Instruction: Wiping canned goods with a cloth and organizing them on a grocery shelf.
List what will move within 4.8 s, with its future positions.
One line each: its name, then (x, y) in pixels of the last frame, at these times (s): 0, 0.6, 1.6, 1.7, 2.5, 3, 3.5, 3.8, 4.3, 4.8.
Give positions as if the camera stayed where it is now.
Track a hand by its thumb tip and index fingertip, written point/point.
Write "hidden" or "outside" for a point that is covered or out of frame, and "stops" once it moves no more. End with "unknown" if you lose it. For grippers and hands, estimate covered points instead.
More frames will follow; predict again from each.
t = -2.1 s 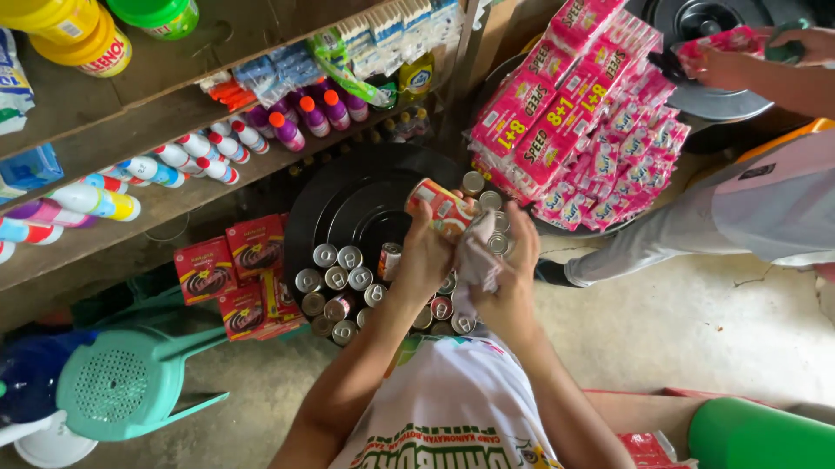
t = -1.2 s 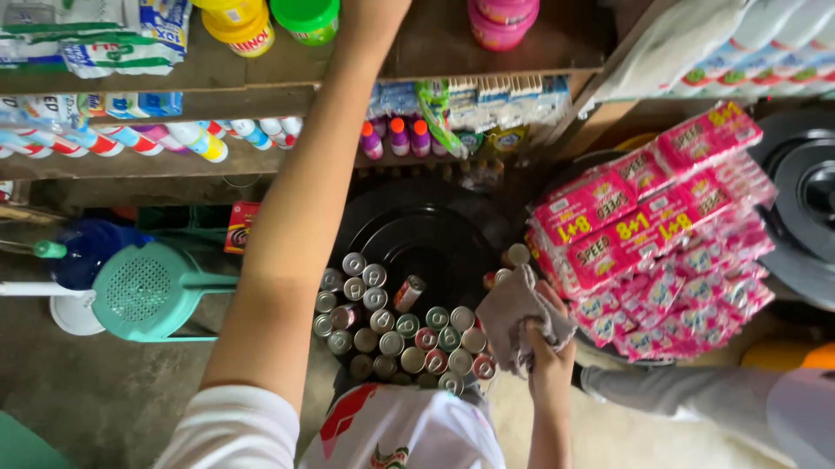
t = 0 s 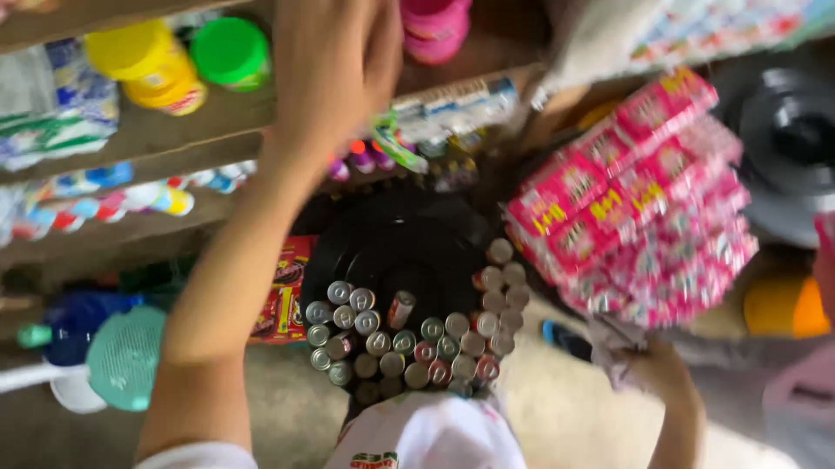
grey wiping cloth: (616, 349) hidden (493, 383) (494, 383) (498, 385) (550, 400) (559, 396) (583, 337) (501, 317) (506, 329)
orange Lucky 7 can: (500, 251) (500, 251) (500, 251) (500, 251) (500, 251) (500, 251) (511, 235) (517, 226) (493, 277) (500, 307)
right hand: (618, 351)/(623, 349) (523, 425)/(529, 433) (496, 408)/(498, 382) (495, 407)/(497, 382) (497, 406)/(506, 388) (549, 403)/(554, 408) (558, 403)/(561, 407) (586, 358)/(588, 349) (514, 309)/(524, 284) (502, 320)/(508, 300)

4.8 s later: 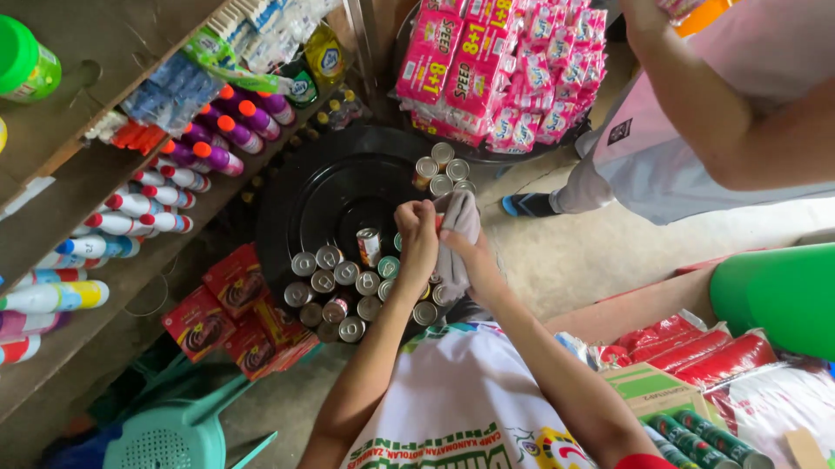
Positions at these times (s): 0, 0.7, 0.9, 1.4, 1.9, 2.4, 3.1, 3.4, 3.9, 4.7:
grey wiping cloth: (457, 241) (474, 207) (421, 235) (440, 220) (450, 173) (456, 170) (432, 184) (437, 200) (420, 197) (429, 213)
orange Lucky 7 can: (437, 224) (444, 235) (437, 223) (420, 191) (430, 190) (438, 201) (434, 213) (416, 198) (413, 215) (386, 183)
left hand: (431, 207)/(426, 208) (424, 221)/(444, 206) (424, 214)/(427, 201) (408, 196)/(421, 182) (415, 185)/(427, 177) (405, 184)/(436, 175) (459, 224)/(433, 179) (432, 219)/(410, 178) (427, 216)/(409, 177) (375, 190)/(400, 170)
right hand: (446, 234)/(443, 215) (468, 221)/(465, 202) (421, 250)/(435, 198) (433, 240)/(450, 183) (429, 215)/(458, 151) (447, 208)/(458, 161) (450, 196)/(438, 157) (450, 221)/(433, 195) (422, 212)/(405, 196) (423, 183)/(412, 165)

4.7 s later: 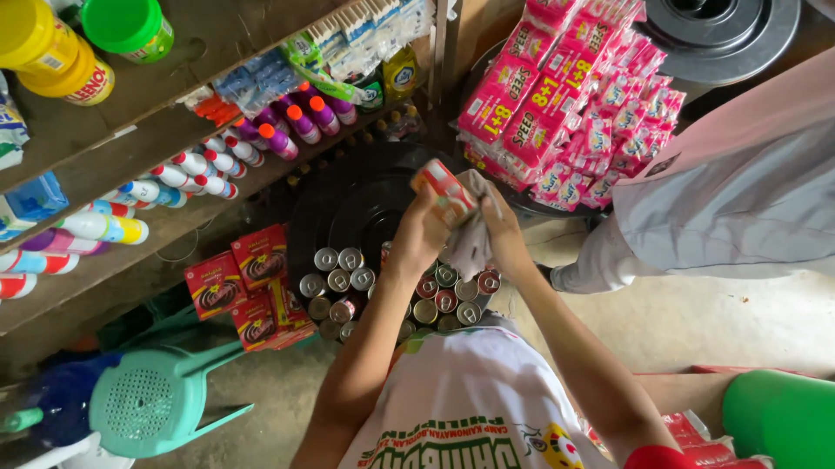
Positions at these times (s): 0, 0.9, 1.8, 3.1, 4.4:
grey wiping cloth: (474, 232) (470, 227) (485, 270) (537, 252) (537, 250)
orange Lucky 7 can: (444, 193) (433, 201) (277, 3) outside outside
left hand: (431, 197)/(457, 184) (413, 195)/(440, 193) (325, 4)/outside outside outside
right hand: (477, 202)/(470, 183) (472, 254)/(454, 222) (487, 276)/(475, 248) (538, 245)/(534, 222) (537, 237)/(533, 215)

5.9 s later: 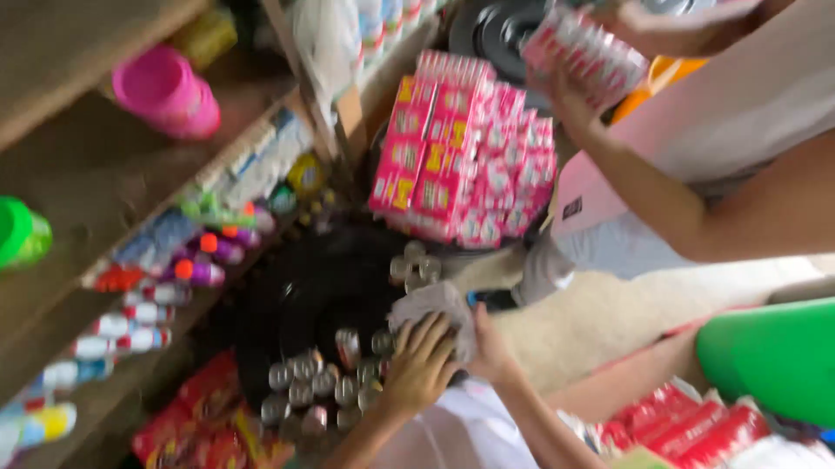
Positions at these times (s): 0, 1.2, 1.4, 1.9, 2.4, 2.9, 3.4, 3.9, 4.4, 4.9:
grey wiping cloth: (434, 317) (519, 346) (516, 340) (434, 287) (374, 307) (373, 309) (375, 262) (393, 240) (392, 245) (390, 251)
orange Lucky 7 can: (399, 270) (399, 244) (389, 240) (378, 251) (339, 279) (333, 278) (339, 285) (345, 281) (345, 291) (337, 300)
left hand: (446, 361)/(449, 329) (407, 281)/(396, 255) (405, 279)/(393, 260) (395, 270)/(392, 253) (356, 281)/(388, 264) (336, 267)/(363, 252) (342, 253)/(366, 241) (344, 259)/(358, 243) (344, 264)/(366, 252) (371, 295)/(365, 261)
right hand: (494, 300)/(463, 297) (534, 334)/(524, 340) (532, 330)/(522, 333) (441, 313)/(443, 280) (391, 328)/(367, 295) (384, 320)/(367, 291) (382, 291)/(371, 259) (388, 260)/(383, 256) (387, 271)/(384, 250) (394, 274)/(386, 247)

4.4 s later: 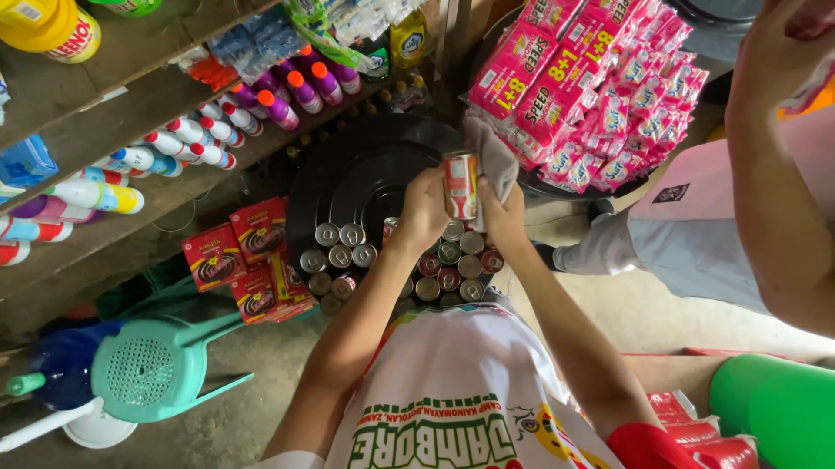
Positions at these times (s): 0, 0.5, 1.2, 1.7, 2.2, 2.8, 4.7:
grey wiping cloth: (494, 163) (493, 168) (478, 196) (480, 200) (471, 201) (501, 228) (545, 221)
orange Lucky 7 can: (459, 186) (464, 191) (466, 176) (444, 177) (439, 168) (430, 169) hidden
left hand: (441, 164)/(465, 160) (462, 204)/(465, 168) (460, 201)/(462, 157) (418, 171)/(449, 158) (422, 163)/(455, 164) (438, 178)/(420, 141) unknown
right hand: (480, 187)/(482, 165) (487, 193)/(490, 162) (492, 229)/(472, 191) (480, 191)/(476, 184) (474, 219)/(472, 180) (501, 214)/(499, 207) (586, 206)/(545, 197)

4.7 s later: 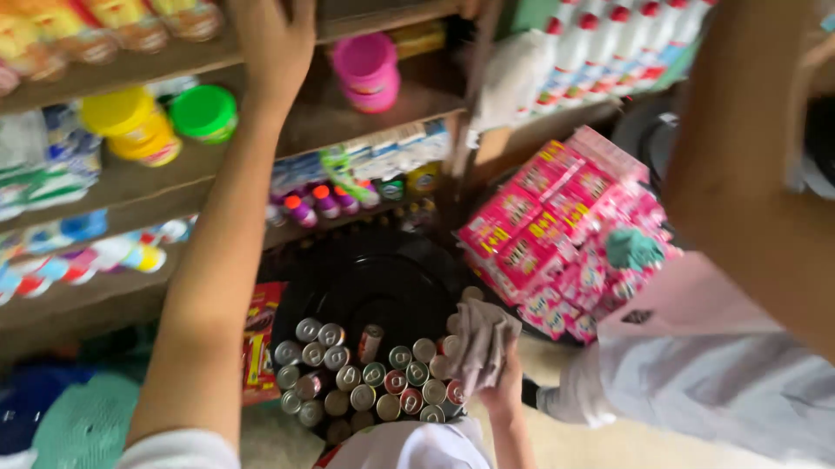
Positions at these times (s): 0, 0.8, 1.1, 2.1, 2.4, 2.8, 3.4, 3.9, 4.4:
grey wiping cloth: (480, 345) (418, 373) (421, 387) (478, 410) (516, 411) (530, 403) (441, 321) (413, 338) (424, 324)
orange Lucky 7 can: (472, 296) (472, 296) (472, 296) (472, 296) (456, 310) (444, 320) (419, 339) (414, 334) (409, 328)
right hand: (517, 338)/(484, 322) (423, 359)/(418, 347) (472, 383)/(427, 367) (493, 414)/(491, 403) (523, 295)/(484, 268) (543, 288)/(506, 272) (435, 347)/(449, 318) (405, 366)/(415, 333) (411, 353)/(425, 311)

